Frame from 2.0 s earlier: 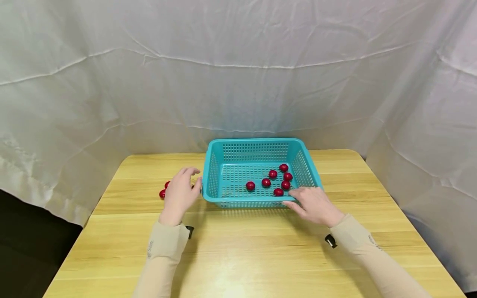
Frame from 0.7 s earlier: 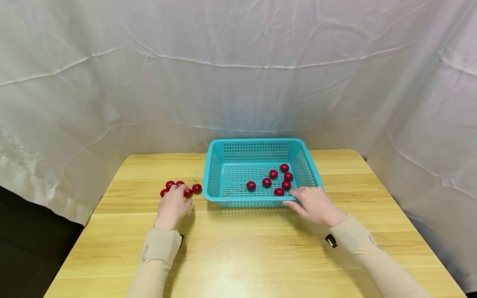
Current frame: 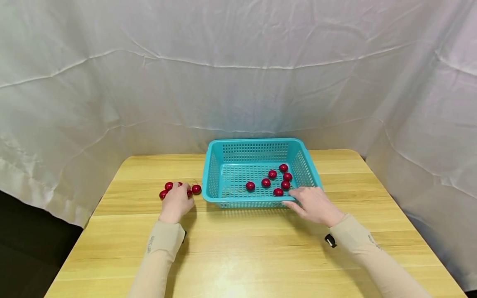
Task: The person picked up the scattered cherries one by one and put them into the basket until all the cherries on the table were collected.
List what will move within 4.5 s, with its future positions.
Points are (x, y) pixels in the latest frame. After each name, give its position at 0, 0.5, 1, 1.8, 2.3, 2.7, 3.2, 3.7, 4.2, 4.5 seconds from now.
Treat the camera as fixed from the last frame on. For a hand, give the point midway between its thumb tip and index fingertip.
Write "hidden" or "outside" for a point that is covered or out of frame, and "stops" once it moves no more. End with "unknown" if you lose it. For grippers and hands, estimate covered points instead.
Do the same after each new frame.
red cherry: (189, 194) (189, 194) (191, 196) hidden hidden hidden hidden (188, 186) (198, 173) (210, 170)
left hand: (192, 194) (191, 194) (193, 198) (194, 209) (192, 212) (189, 213) (187, 207) (189, 192) (203, 177) (214, 173)

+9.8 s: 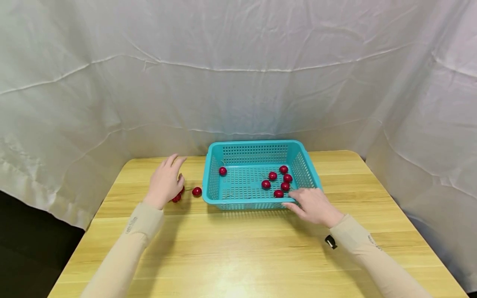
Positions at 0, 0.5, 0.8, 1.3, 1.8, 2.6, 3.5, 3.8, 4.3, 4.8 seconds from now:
red cherry: hidden hidden hidden hidden hidden hidden hidden hidden (166, 193) (170, 183)
left hand: (184, 166) (174, 182) (176, 187) (175, 192) (176, 190) (174, 197) (176, 197) (175, 195) (174, 189) (177, 185)

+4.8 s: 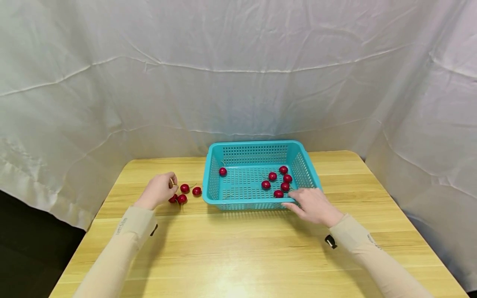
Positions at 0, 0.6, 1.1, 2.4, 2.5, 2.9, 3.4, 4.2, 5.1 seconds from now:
red cherry: (171, 184) (188, 171) (207, 165) (246, 181) stops
left hand: (178, 186) (197, 169) (216, 164) (234, 167) (233, 167) (229, 167) (216, 164) (190, 177) (184, 193)

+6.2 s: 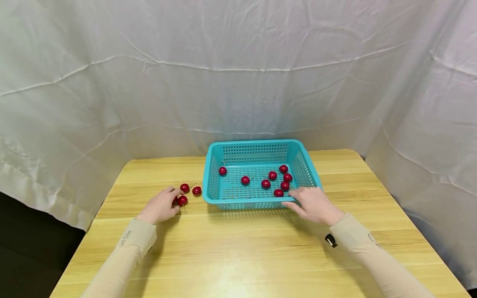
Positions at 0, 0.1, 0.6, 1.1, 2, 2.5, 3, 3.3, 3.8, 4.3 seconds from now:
red cherry: (175, 201) (174, 201) (173, 202) (172, 204) (171, 206) (170, 206) (170, 204) (171, 202) (176, 195) (179, 192)
left hand: (182, 200) (182, 200) (180, 201) (177, 207) (172, 213) (172, 214) (171, 213) (171, 209) (176, 203) (180, 200)

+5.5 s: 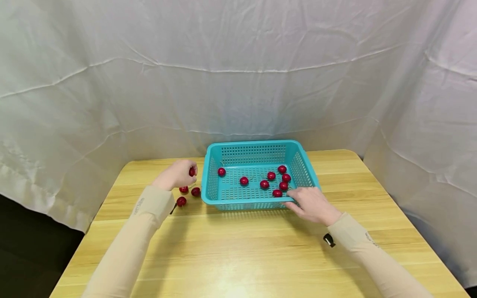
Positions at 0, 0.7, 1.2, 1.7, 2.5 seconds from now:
red cherry: (192, 171) (215, 166) (229, 168) (234, 170) (239, 179)
left hand: (194, 178) (218, 171) (231, 172) (238, 173) (244, 174)

